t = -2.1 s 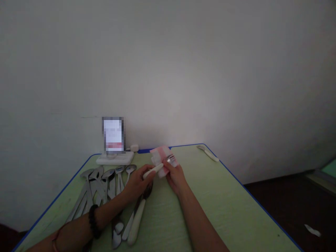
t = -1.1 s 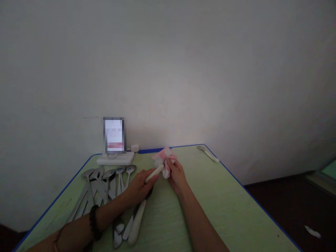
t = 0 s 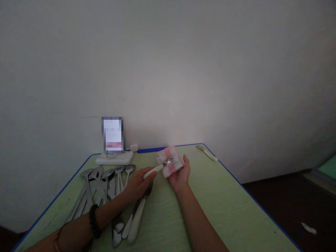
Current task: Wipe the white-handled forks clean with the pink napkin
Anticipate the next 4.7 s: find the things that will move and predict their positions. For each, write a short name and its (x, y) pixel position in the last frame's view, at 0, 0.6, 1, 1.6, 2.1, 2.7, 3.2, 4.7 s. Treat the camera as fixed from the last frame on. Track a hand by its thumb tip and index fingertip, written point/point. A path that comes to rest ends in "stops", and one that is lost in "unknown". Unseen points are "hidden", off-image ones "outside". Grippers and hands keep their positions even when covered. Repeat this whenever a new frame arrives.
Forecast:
pink and white napkin: (170, 161) (161, 163) (171, 156) (167, 157) (164, 158) (164, 161) (163, 161) (167, 157)
left hand: (156, 171)/(158, 173) (155, 170)/(153, 180) (154, 170)/(155, 179) (157, 177)/(152, 186) (153, 169)/(153, 170) (156, 172)/(154, 183) (155, 171)/(153, 170) (155, 174)/(158, 173)
right hand: (183, 154)/(173, 153) (174, 153)/(162, 153) (178, 156)/(176, 154) (169, 157)/(167, 159) (177, 152)/(166, 153) (167, 155)/(166, 154) (164, 159)/(164, 155) (178, 152)/(170, 150)

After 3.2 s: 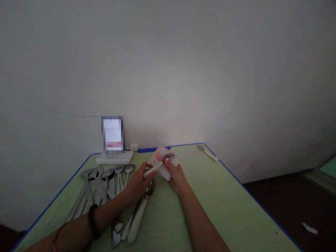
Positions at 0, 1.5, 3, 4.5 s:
right hand: (164, 158)/(164, 155) (179, 152)/(170, 150) (167, 162)/(167, 156) (166, 161)/(166, 157)

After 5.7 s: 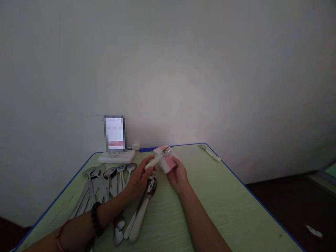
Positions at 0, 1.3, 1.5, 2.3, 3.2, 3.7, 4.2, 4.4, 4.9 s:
white-handled fork: (158, 159) (163, 159) (164, 158) (164, 158) (166, 163) (163, 167) (162, 167) (161, 167) (163, 170)
pink and white napkin: (166, 158) (160, 161) (160, 161) (158, 161) (170, 157) (167, 158) (169, 156) (164, 161) (168, 156)
left hand: (152, 166)/(154, 158) (157, 169)/(154, 180) (157, 168)/(153, 179) (157, 169)/(155, 181) (159, 172)/(153, 182) (158, 175)/(159, 176) (158, 173)/(159, 176) (158, 175)/(160, 174) (158, 172)/(160, 172)
right hand: (172, 156)/(170, 153) (162, 160)/(161, 157) (162, 160)/(161, 156) (160, 165)/(159, 160) (171, 155)/(172, 153) (170, 156)/(168, 155) (170, 156)/(170, 154) (169, 156)/(166, 156) (172, 155)/(170, 154)

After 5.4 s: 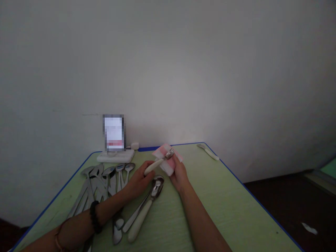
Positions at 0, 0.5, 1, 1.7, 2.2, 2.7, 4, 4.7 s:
pink and white napkin: (167, 158) (166, 159) (166, 159) (171, 157) (170, 160) (169, 160) (175, 155) (174, 153)
left hand: (155, 171)/(156, 166) (157, 169)/(159, 174) (156, 170)/(159, 174) (157, 170)/(157, 177) (157, 171)/(157, 178) (158, 170)/(158, 177) (155, 169)/(159, 164) (156, 168)/(158, 174)

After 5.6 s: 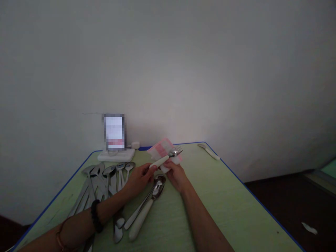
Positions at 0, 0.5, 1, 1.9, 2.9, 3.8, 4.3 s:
white-handled fork: (165, 159) (166, 161) (166, 158) (164, 163) (160, 166) (156, 163) (157, 166)
pink and white napkin: (164, 153) (166, 155) (159, 158) (164, 156) (167, 158) (162, 155) (162, 157)
left hand: (156, 165)/(155, 174) (156, 167)/(155, 179) (157, 168)/(155, 178) (158, 170)/(156, 179) (158, 171)/(155, 162) (156, 169)/(157, 155) (158, 172)/(159, 156)
right hand: (164, 163)/(164, 157) (167, 155)/(164, 152) (160, 162)/(156, 166) (168, 154)/(163, 154) (169, 153)/(164, 155) (172, 152)/(166, 150) (165, 157)/(163, 155)

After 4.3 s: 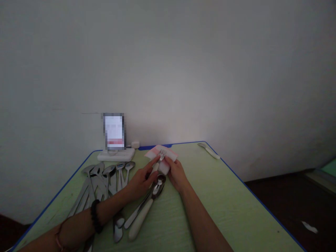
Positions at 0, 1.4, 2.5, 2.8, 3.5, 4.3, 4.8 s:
right hand: (165, 156)/(163, 154) (167, 158)/(165, 155) (167, 161)/(165, 157) (166, 162)/(164, 159) (166, 161)/(165, 157) (164, 163)/(162, 159) (164, 163)/(161, 158)

